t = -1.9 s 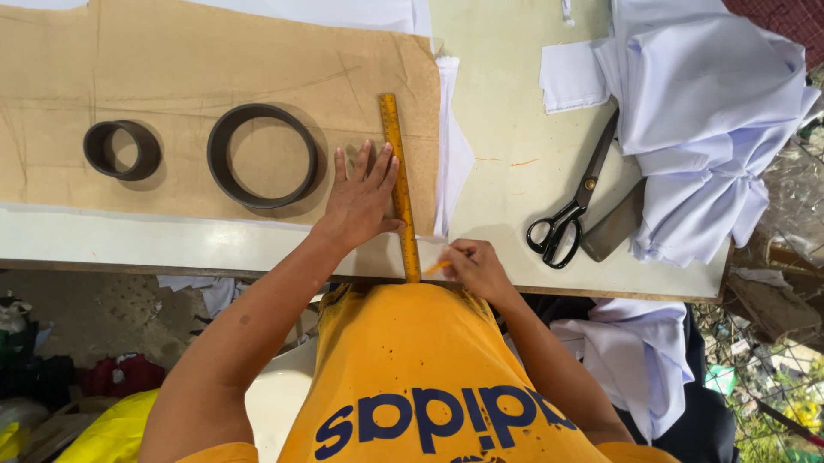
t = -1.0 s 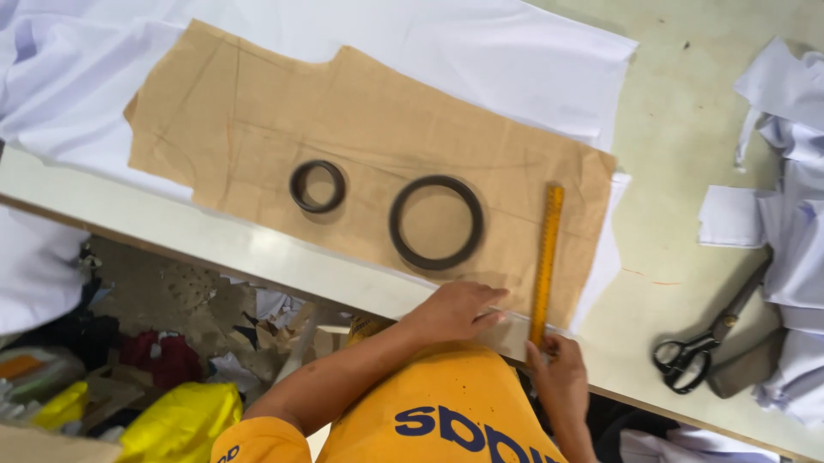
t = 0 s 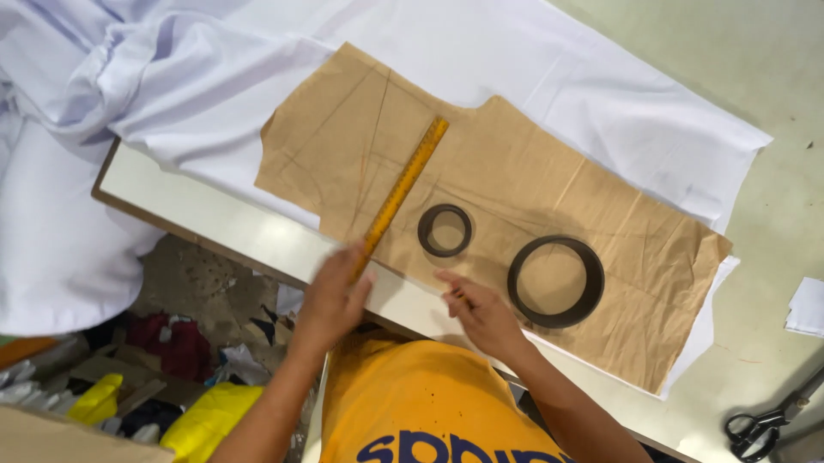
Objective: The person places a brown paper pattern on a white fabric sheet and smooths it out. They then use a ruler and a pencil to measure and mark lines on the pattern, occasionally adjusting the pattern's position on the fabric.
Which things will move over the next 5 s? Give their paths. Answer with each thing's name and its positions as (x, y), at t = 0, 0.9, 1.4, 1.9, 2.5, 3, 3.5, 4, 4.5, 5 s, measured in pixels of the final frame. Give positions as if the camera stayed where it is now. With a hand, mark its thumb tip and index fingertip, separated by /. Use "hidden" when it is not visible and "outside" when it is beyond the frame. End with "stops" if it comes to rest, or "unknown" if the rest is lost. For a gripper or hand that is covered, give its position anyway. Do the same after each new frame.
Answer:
yellow ruler: (397, 201) (391, 201) (373, 196) (342, 263) (336, 265) (338, 265) (341, 262) (335, 272) (374, 197) (353, 173)
orange pencil: hidden (269, 168) (284, 143) (294, 143) (327, 177) (350, 168) (320, 242) (399, 190) (307, 149) (298, 155)
left hand: (375, 272)/(367, 241) (273, 149)/(273, 150) (287, 145)/(284, 153) (288, 127)/(298, 125) (327, 181)/(335, 174) (335, 172)/(349, 166) (300, 250)/(317, 247) (378, 225)/(397, 211) (304, 188)/(314, 166) (296, 194)/(309, 177)
right hand: (448, 293)/(440, 276) (374, 222)/(406, 174) (354, 221)/(385, 170) (377, 228)/(398, 184) (363, 221)/(390, 176) (352, 222)/(379, 178) (362, 245)/(384, 195) (344, 232)/(367, 169) (356, 236)/(381, 176) (344, 245)/(373, 211)

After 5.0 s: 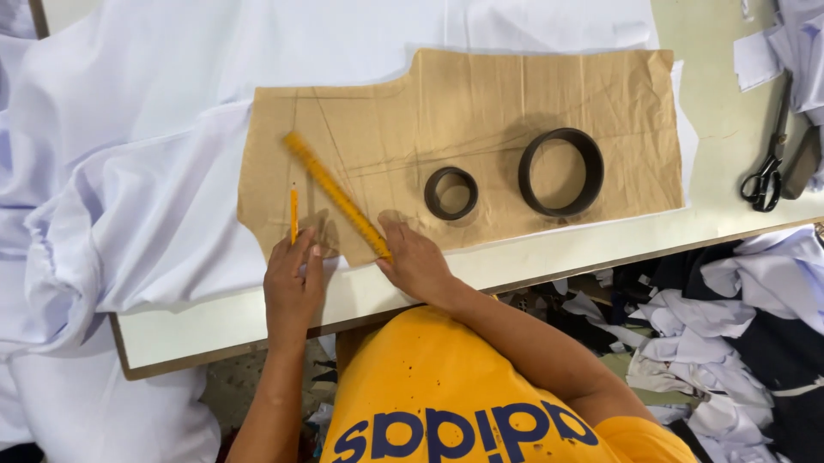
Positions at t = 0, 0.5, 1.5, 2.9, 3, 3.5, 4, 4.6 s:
yellow ruler: (341, 199) (319, 233) (482, 149) (425, 187) (428, 187) (428, 188) (423, 191) (426, 178)
orange pencil: (294, 216) (282, 233) (372, 217) (471, 183) (473, 184) (473, 184) (440, 155) (447, 134)
small dark ring weight: (451, 193) (451, 193) (420, 228) (404, 238) stops
large dark ring weight: (560, 172) (560, 172) (560, 172) (578, 173) (595, 182) (596, 185) (607, 184) (604, 182)
left hand: (316, 250)/(315, 228) (317, 252)/(312, 234) (403, 232)/(400, 226) (480, 216)/(476, 191) (482, 214)/(477, 190) (482, 215)/(477, 191) (439, 199)/(437, 178) (441, 184)/(434, 181)
right hand: (376, 263)/(381, 219) (398, 257)/(393, 243) (536, 186)/(531, 160) (608, 159)/(609, 149) (623, 166)/(624, 158) (628, 178)/(630, 170) (624, 205)/(634, 191) (555, 229)/(549, 207)

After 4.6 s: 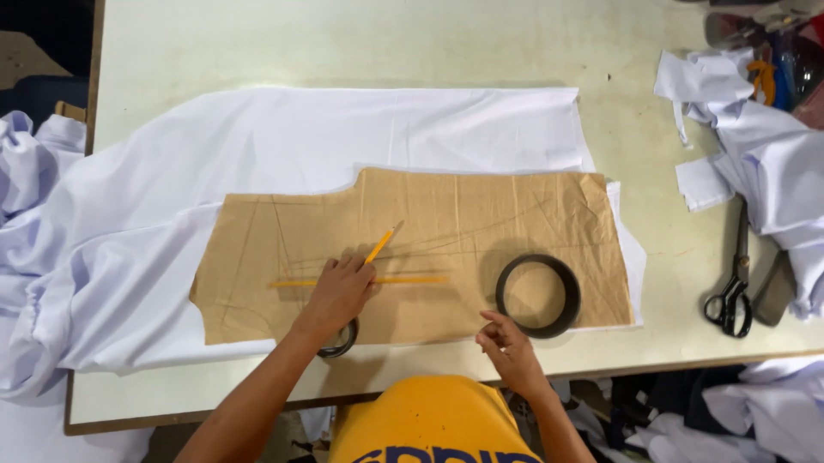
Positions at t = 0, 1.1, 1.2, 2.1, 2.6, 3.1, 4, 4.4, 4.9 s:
yellow ruler: (360, 280) (372, 407) (371, 374) (418, 251) (422, 255) (374, 273) stops
orange pencil: (382, 243) (348, 364) (369, 354) (398, 285) (335, 210) (316, 203) (335, 199) (337, 196) (318, 199)
brown paper pattern: (418, 257) (418, 257) (418, 257) (418, 257) (418, 257) (418, 257) (418, 257) (407, 248) (400, 256)
left hand: (374, 286)/(367, 283) (335, 400)/(337, 391) (333, 386)/(352, 364) (397, 300)/(403, 303) (341, 218)/(344, 222) (319, 222)/(308, 215) (327, 218)/(321, 214) (330, 213)/(325, 210) (321, 211)/(323, 220)
right hand: (481, 339)/(482, 315) (371, 358)/(364, 342) (390, 359)/(385, 348) (397, 317)/(400, 306) (415, 262)/(441, 246) (362, 280)/(393, 262) stops

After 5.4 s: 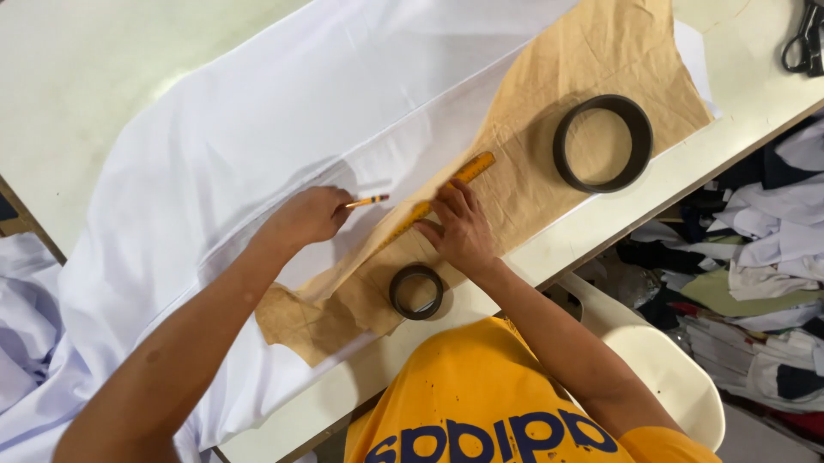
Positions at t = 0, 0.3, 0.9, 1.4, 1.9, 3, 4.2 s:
orange pencil: (363, 202) (370, 163) (385, 183) (399, 186) (428, 172) hidden hidden
brown paper pattern: (483, 186) (481, 166) (487, 170) (481, 176) (491, 182) (496, 185) (504, 179)
left hand: (349, 210)/(349, 206) (374, 181)/(379, 176) (381, 179)/(385, 176) (400, 176)/(400, 177) (428, 169)/(428, 168) (403, 196)/(403, 195) (417, 200)/(413, 198)
right hand: (412, 223)/(427, 200) (417, 220)/(429, 200) (417, 217)/(429, 197) (415, 219)/(430, 198) (413, 227)/(434, 229) (403, 234)/(416, 232) (414, 239)/(429, 226)

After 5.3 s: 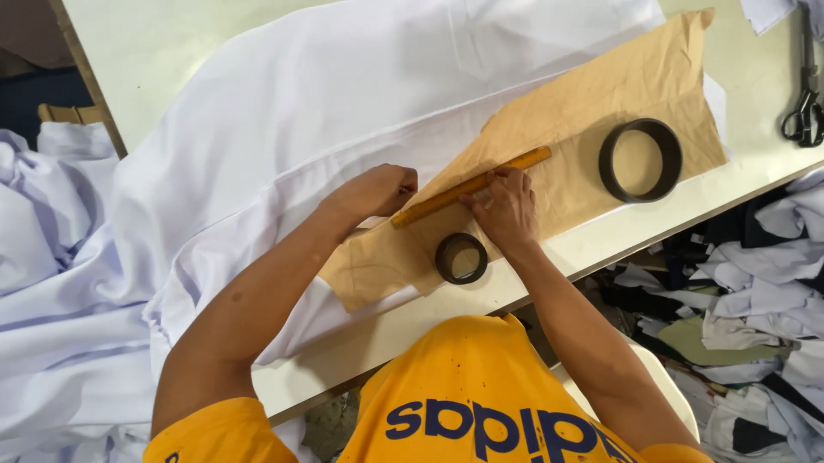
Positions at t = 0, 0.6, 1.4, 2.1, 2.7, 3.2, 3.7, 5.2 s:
yellow ruler: (470, 186) (470, 188) (471, 190) (495, 183) (580, 133) (564, 132) stops
orange pencil: hidden hidden (312, 182) (435, 162) (474, 57) (478, 59) (526, 95) hidden
brown paper pattern: (528, 174) (526, 172) (491, 171) (491, 171) (491, 171) (495, 170) (522, 182) (492, 182)
left hand: (408, 195)/(406, 198) (391, 203)/(389, 205) (322, 194)/(328, 169) (438, 164)/(439, 151) (480, 69)/(477, 55) (483, 78)/(482, 63) (528, 79)/(530, 89) (503, 130)/(502, 136)
right hand: (459, 199)/(490, 174) (460, 200)/(489, 178) (492, 188)/(484, 177) (516, 184)/(511, 183) (561, 154)/(579, 128) (540, 157)/(569, 131) stops

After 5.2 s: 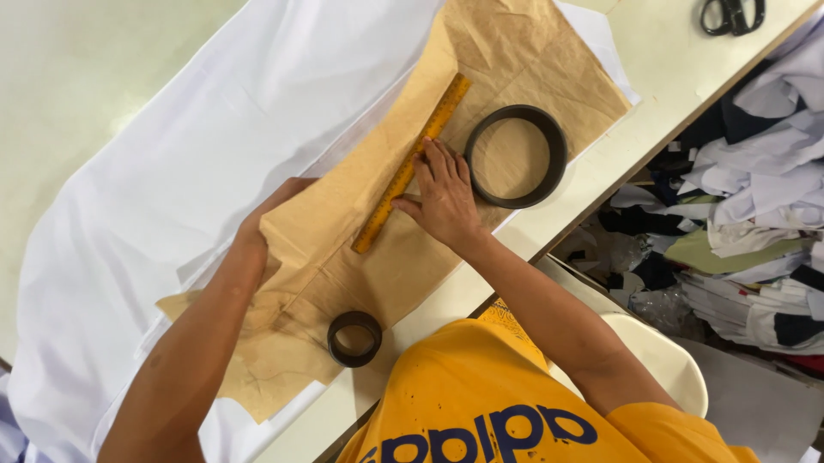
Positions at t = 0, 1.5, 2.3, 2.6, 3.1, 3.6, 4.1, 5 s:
yellow ruler: (411, 163) (434, 112) (442, 97) (442, 98) (441, 100) (432, 108) (370, 209) (595, 2)
orange pencil: hidden (378, 77) (409, 22) (410, 22) outside (295, 320) (370, 303) (602, 21)
brown paper pattern: (393, 206) (398, 210) (402, 219) (398, 220) (375, 214) stops
left hand: (334, 200)/(341, 200) (394, 88)/(394, 96) (428, 35)/(417, 53) (431, 29)/(423, 50) outside (282, 342)/(289, 310) (371, 320)/(353, 293) (520, 151)/(495, 123)
right hand: (390, 206)/(415, 159) (417, 162)/(437, 108) (430, 150)/(446, 94) (430, 149)/(447, 93) (430, 146)/(446, 97) (451, 96)/(434, 102) (441, 233)/(431, 215) (601, 19)/(594, 1)

